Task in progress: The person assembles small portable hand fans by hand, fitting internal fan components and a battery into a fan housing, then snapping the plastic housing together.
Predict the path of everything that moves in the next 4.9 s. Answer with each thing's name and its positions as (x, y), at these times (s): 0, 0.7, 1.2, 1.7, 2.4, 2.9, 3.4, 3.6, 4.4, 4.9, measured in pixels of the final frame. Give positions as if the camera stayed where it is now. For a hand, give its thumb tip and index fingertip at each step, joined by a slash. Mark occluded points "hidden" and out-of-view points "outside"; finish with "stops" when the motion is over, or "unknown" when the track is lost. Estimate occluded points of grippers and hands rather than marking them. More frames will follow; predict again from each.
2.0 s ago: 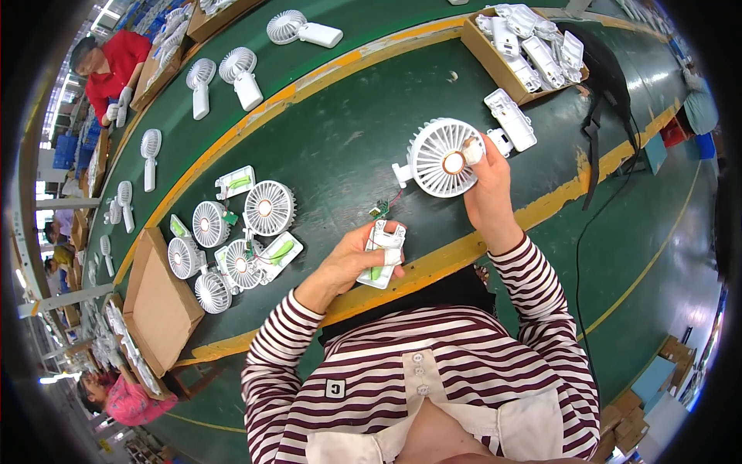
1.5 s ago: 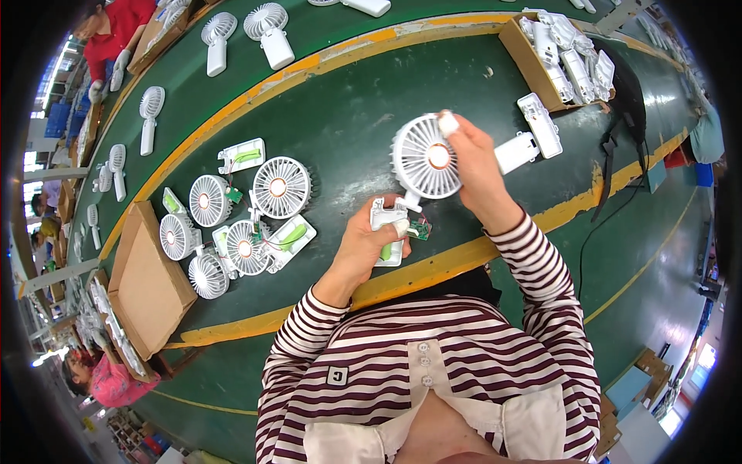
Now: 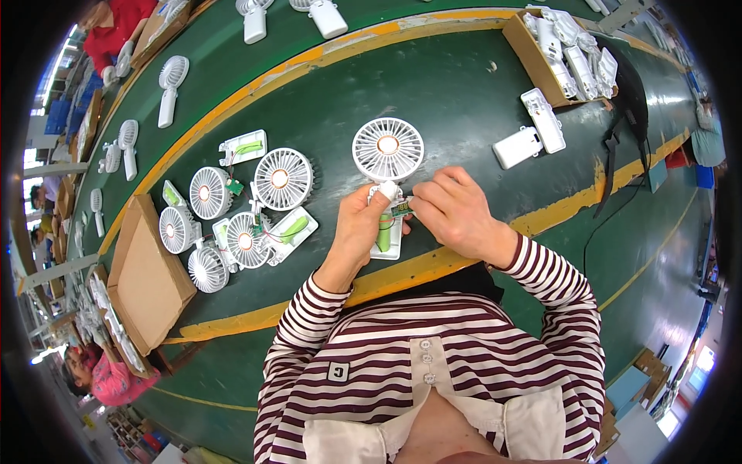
white hand fan with wired battery housing: (388, 157) (382, 153) (371, 149) (371, 156) (367, 160) (364, 165) (361, 165) (361, 163) (362, 164) (366, 169)
left hand: (388, 186)/(399, 190) (375, 187)/(394, 188) (373, 191)/(389, 182) (374, 204)/(392, 184) (370, 213)/(390, 191) (355, 190)/(381, 181) (354, 191)/(383, 181) (354, 192)/(384, 181) (350, 196)/(372, 187) (374, 217)/(386, 210)
right hand: (423, 215)/(419, 201) (413, 224)/(412, 217) (409, 222)/(406, 217) (414, 217)/(408, 209) (411, 209)/(407, 202) (409, 195)/(396, 191) (404, 196)/(397, 193) unknown

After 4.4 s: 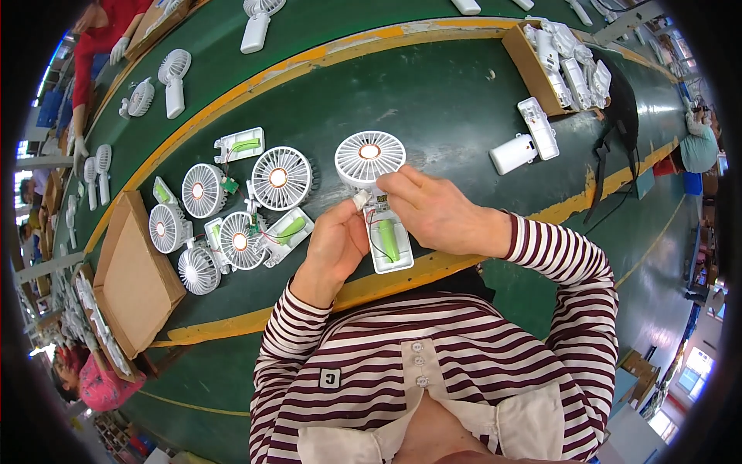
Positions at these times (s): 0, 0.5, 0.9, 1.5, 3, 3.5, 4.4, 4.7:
white hand fan with wired battery housing: (371, 165) (374, 170) (384, 176) (388, 175) (384, 172) (368, 171) (356, 169) (339, 156)
left hand: (358, 195)/(378, 188) (381, 217)/(391, 211) (390, 225)/(400, 215) (395, 220)/(405, 212) (395, 213)/(396, 198) (387, 213)/(389, 194) (380, 212)/(383, 192) (369, 193)/(372, 178)
right hand: (408, 216)/(401, 203) (407, 233)/(403, 218) (416, 238)/(408, 224) (422, 229)/(416, 218) (413, 201)/(415, 205) (419, 210)/(426, 207) (406, 210)/(401, 184) (409, 212)/(409, 172)

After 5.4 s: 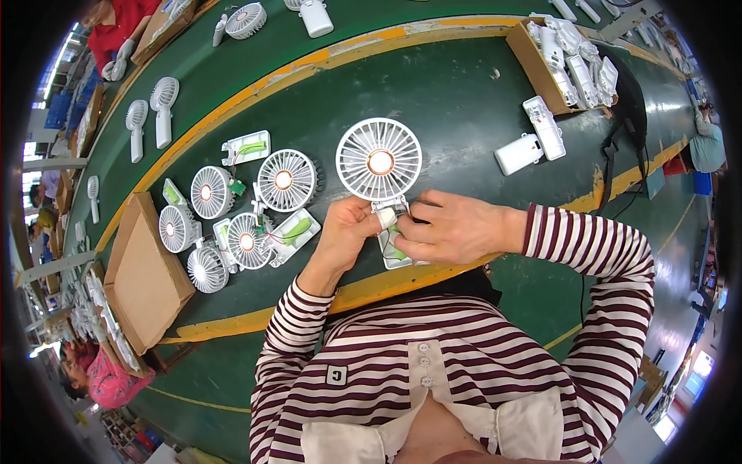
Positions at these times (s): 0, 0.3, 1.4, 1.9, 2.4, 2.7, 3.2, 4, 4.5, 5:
white hand fan with wired battery housing: (379, 167) (353, 155) (361, 165) (360, 172) (372, 175) (369, 176) (371, 174) (372, 172) (350, 170) (345, 177)
white plastic handle cover: (518, 154) (518, 154) (514, 151) (474, 168) (479, 166) (442, 209) (405, 225) (407, 223) (397, 226) (391, 232)
left hand: (387, 215)/(393, 199) (380, 194)/(388, 180) (383, 201)/(393, 195) (381, 208)/(394, 201) (393, 211)/(405, 204) (373, 198)/(397, 200) (371, 193)/(400, 194) (380, 192)/(403, 195) (381, 201)/(391, 194) (378, 224)/(384, 195)
right hand: (429, 250)/(405, 237) (409, 254)/(396, 206) (492, 169)/(511, 145) (489, 202)/(498, 169) (484, 191)/(495, 161) (444, 238)/(455, 187) (418, 248)/(420, 211) (417, 247)/(416, 207) (402, 243)/(411, 207) (379, 253)/(381, 227)

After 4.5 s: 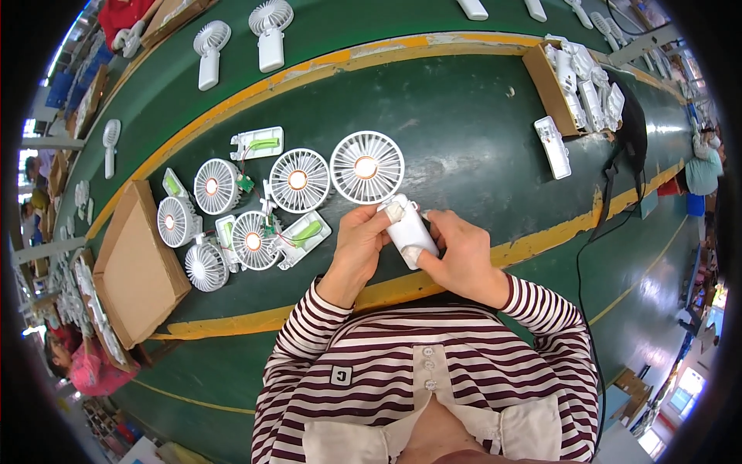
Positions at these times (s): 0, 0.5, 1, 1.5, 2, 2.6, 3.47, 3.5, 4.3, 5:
white hand fan with wired battery housing: (369, 173) (372, 179) (374, 181) (389, 161) (373, 156) (270, 41) (269, 12) stops
white plastic handle cover: (410, 232) (411, 238) (415, 235) (420, 229) (413, 223) (289, 129) (259, 37) stops
white hand fan with wired battery housing: outside outside outside outside outside outside outside outside (521, 196) (522, 195)
left hand: (396, 207)/(404, 201) (397, 229)/(401, 201) (415, 241)/(410, 197) (412, 230)/(411, 188) (401, 223)/(401, 177) (278, 102)/(293, 88) (259, 71)/(239, 55) (273, 71)/(254, 52) (369, 215)/(384, 171) (407, 240)/(413, 228)
right hand: (415, 249)/(426, 214) (393, 258)/(395, 232) (404, 253)/(399, 218) (413, 239)/(394, 228) (408, 223)/(390, 226) (378, 132)/(380, 133) outside (442, 1)/outside (505, 198)/(534, 152) (502, 187)/(520, 143)

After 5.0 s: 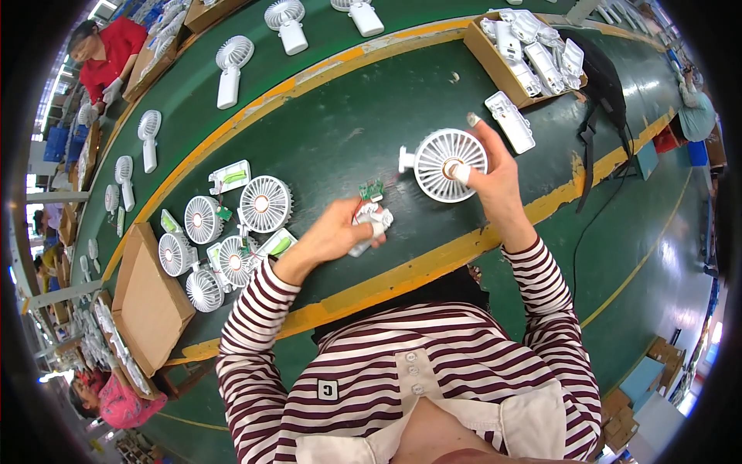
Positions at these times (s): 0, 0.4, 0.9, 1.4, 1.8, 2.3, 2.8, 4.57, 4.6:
white hand fan with wired battery housing: (448, 166) (382, 197) (351, 192) (310, 170) (336, 163) (320, 163) (320, 168) (333, 179) (334, 178)
left hand: (375, 230)/(382, 219) (339, 219)/(372, 225) (380, 241)/(386, 224) (336, 202)/(351, 209) (352, 214)/(365, 210) (343, 200)/(360, 197) (340, 198)/(361, 195) (356, 211)/(374, 212) (359, 211)/(375, 213)
right hand: (453, 166)/(470, 121) (414, 150)/(398, 133) (361, 152)/(357, 157) (381, 177)/(380, 154) (367, 214)/(356, 204) (378, 226)/(374, 219) (383, 213)/(372, 204) (391, 228)/(389, 221) (391, 228)/(391, 221)

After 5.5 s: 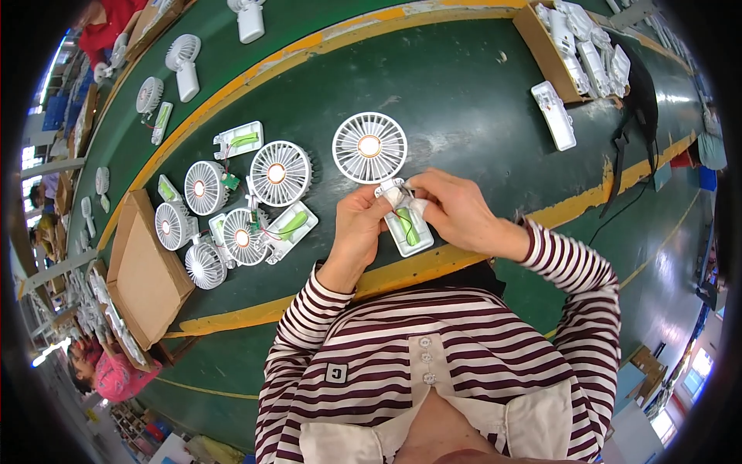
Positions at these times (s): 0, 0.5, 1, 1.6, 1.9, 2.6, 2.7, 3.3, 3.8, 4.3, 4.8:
white hand fan with wired battery housing: (371, 155) (356, 159) (362, 153) (366, 156) (374, 161) (378, 160) (378, 160) (379, 159) (378, 158) (361, 159) (362, 160)
white plastic handle cover: (554, 115) (554, 115) (554, 115) (488, 150) (462, 186) (407, 216) stops
left hand: (395, 194)/(403, 189) (389, 193)/(388, 173) (386, 191)/(395, 184) (386, 191)/(399, 188) (395, 195)/(406, 192) (375, 181)/(403, 183) (375, 180)/(403, 182) (393, 186)/(411, 189) (401, 185)/(414, 188) (390, 195)/(404, 180) (406, 213)/(403, 174)
right hand: (422, 209)/(416, 192) (407, 198)/(411, 169) (511, 146)/(530, 123) (498, 166)/(505, 131) (471, 207)/(472, 171) (416, 238)/(422, 194) (415, 238)/(417, 193) (410, 239)/(419, 194) (409, 239)/(417, 192) (398, 230)/(409, 211) (401, 231)/(395, 208)

